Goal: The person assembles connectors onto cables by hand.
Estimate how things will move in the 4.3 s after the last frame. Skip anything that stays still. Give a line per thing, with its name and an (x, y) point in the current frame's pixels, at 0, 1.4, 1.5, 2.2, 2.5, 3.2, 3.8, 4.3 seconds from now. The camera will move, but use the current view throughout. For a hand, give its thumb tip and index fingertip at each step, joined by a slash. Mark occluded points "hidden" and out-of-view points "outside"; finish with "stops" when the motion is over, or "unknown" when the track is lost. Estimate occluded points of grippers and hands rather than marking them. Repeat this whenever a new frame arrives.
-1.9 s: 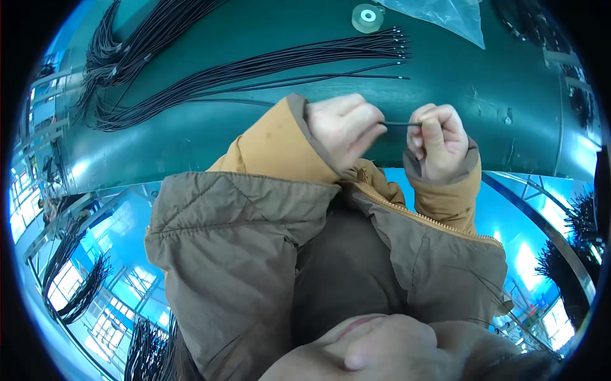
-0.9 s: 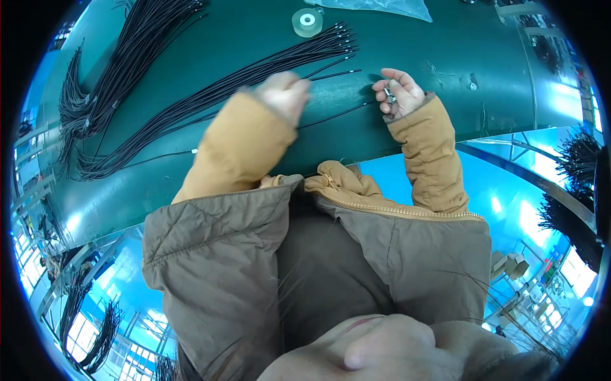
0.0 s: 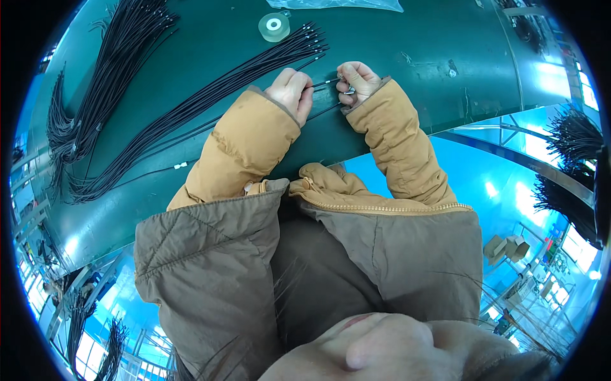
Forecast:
handful of small metal connectors: (349, 90) hidden hidden (334, 100) (336, 95) (339, 85) (334, 82) (333, 85)
right hand: (346, 66)/(339, 69) (334, 70)/(335, 73) (332, 71)/(336, 74) (322, 74)/(324, 79) (316, 78)/(319, 83) (337, 73)/(337, 60) (335, 75)/(332, 60) (334, 77)/(331, 61)

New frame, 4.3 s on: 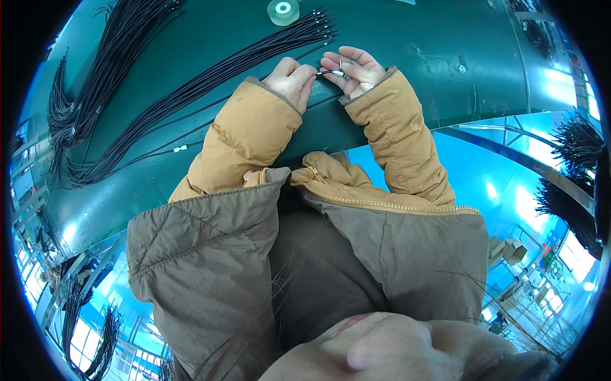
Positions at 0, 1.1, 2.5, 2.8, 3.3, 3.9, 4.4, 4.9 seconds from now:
black cable: (197, 144) (197, 144) (197, 144) (182, 152) (177, 156) (170, 160) (162, 169) (162, 166)
black cable: (206, 124) (201, 129) (179, 147) (167, 160) (163, 163) (158, 166) (152, 173) (155, 167)
left hand: (306, 78)/(311, 73) (299, 80)/(301, 75) (189, 146)/(185, 139) (185, 147)/(184, 142) (185, 149)/(183, 145) (178, 152)/(177, 148) (181, 158)/(182, 155) (170, 159)/(170, 157)
right hand: (343, 65)/(340, 49) (329, 64)/(327, 64) (329, 96)/(326, 86) (329, 106)/(331, 99) (330, 108)/(329, 101) (328, 104)/(323, 101) (324, 86)/(321, 83) (333, 95)/(330, 91)

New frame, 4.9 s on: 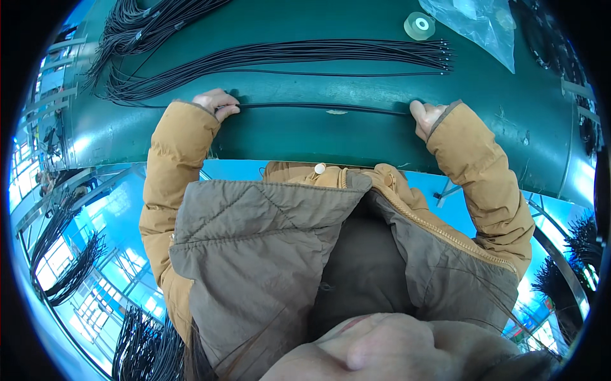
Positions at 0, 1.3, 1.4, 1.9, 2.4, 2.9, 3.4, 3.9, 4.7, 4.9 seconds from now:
black cable: (272, 107) (292, 118) stops
black cable: (272, 104) (302, 117) stops
black cable: (282, 73) (262, 86) (262, 87) (269, 86) (272, 88) (276, 88) (281, 90) (272, 91) (276, 92) (280, 92)
handful of small metal connectors: hidden (451, 103) (449, 102) (453, 102) (451, 102) (450, 101) (448, 100) (440, 101) stops
left hand: (234, 108)/(236, 106) (407, 85)/(413, 82) (407, 86)/(413, 83) (410, 89)/(415, 86) (410, 89)/(414, 86) (427, 93)/(431, 88) (422, 92)/(423, 93) (412, 90)/(410, 90) (412, 91)/(412, 92) (416, 92)/(415, 92)
right hand: (426, 118)/(427, 114) (454, 82)/(448, 79) (456, 82)/(449, 81) (459, 83)/(454, 84) (456, 86)/(452, 90) (439, 84)/(433, 82) (456, 88)/(446, 80) (446, 84)/(440, 75) stops

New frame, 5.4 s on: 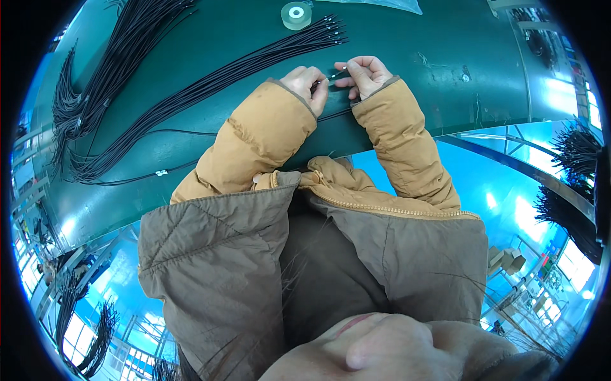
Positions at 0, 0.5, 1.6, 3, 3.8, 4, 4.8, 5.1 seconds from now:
black cable: (207, 134) (208, 134) (202, 121) (182, 156) stops
handful of small metal connectors: hidden hidden hidden (372, 85) (359, 73) (359, 72) (363, 76) (365, 77)
left hand: (322, 82)/(320, 84) (322, 83)/(323, 84) (310, 88)/(310, 88) (220, 110)/(217, 96) (265, 71)/(263, 64) (268, 69)/(266, 61) (286, 19)/outside (329, 163)/(347, 142)
right hand: (352, 63)/(351, 62) (351, 63)/(351, 66) (360, 68)/(358, 70) (367, 78)/(358, 72) (351, 55)/(344, 52) (352, 55)/(346, 52) (364, 72)/(361, 73) (353, 62)/(350, 62)

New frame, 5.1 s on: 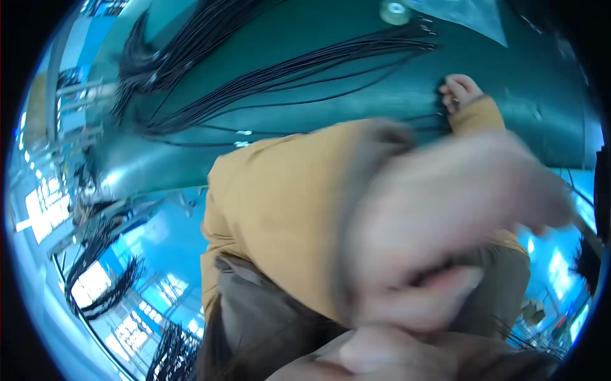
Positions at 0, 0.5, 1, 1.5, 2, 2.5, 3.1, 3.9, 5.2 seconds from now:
black cable: (286, 104) (285, 110) (283, 114) (274, 120) (285, 115) (297, 115) (302, 114) stops
handful of small metal connectors: (454, 101) hidden hidden hidden hidden hidden hidden (443, 88) (438, 83)
left hand: (460, 191)/(480, 176) (389, 82)/(383, 74) (397, 91)/(395, 79) (409, 93)/(408, 83) (402, 81)/(403, 79) (408, 87)/(409, 85) (427, 90)/(431, 88) (418, 92)/(419, 90) unknown
right hand: (446, 83)/(442, 82) (451, 85)/(447, 85) (440, 83)/(435, 82) (449, 72)/(445, 68) (443, 68)/(439, 64) (444, 70)/(442, 70) (430, 81)/(427, 80) (445, 81)/(445, 71) (441, 77)/(446, 74)

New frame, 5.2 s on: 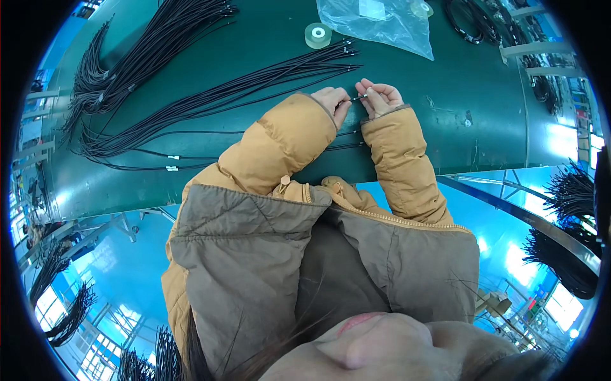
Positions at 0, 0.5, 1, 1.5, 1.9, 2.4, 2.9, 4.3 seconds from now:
black cable: (234, 132) (233, 133) (235, 132) (218, 135) (206, 141) (188, 134) (205, 145) (203, 151)
black cable: (243, 104) (243, 104) (243, 104) (243, 104) (243, 104) (243, 104) (243, 104) (231, 116)
handful of small metal connectors: (366, 96) (363, 96) (360, 96) hidden hidden hidden hidden (374, 88)

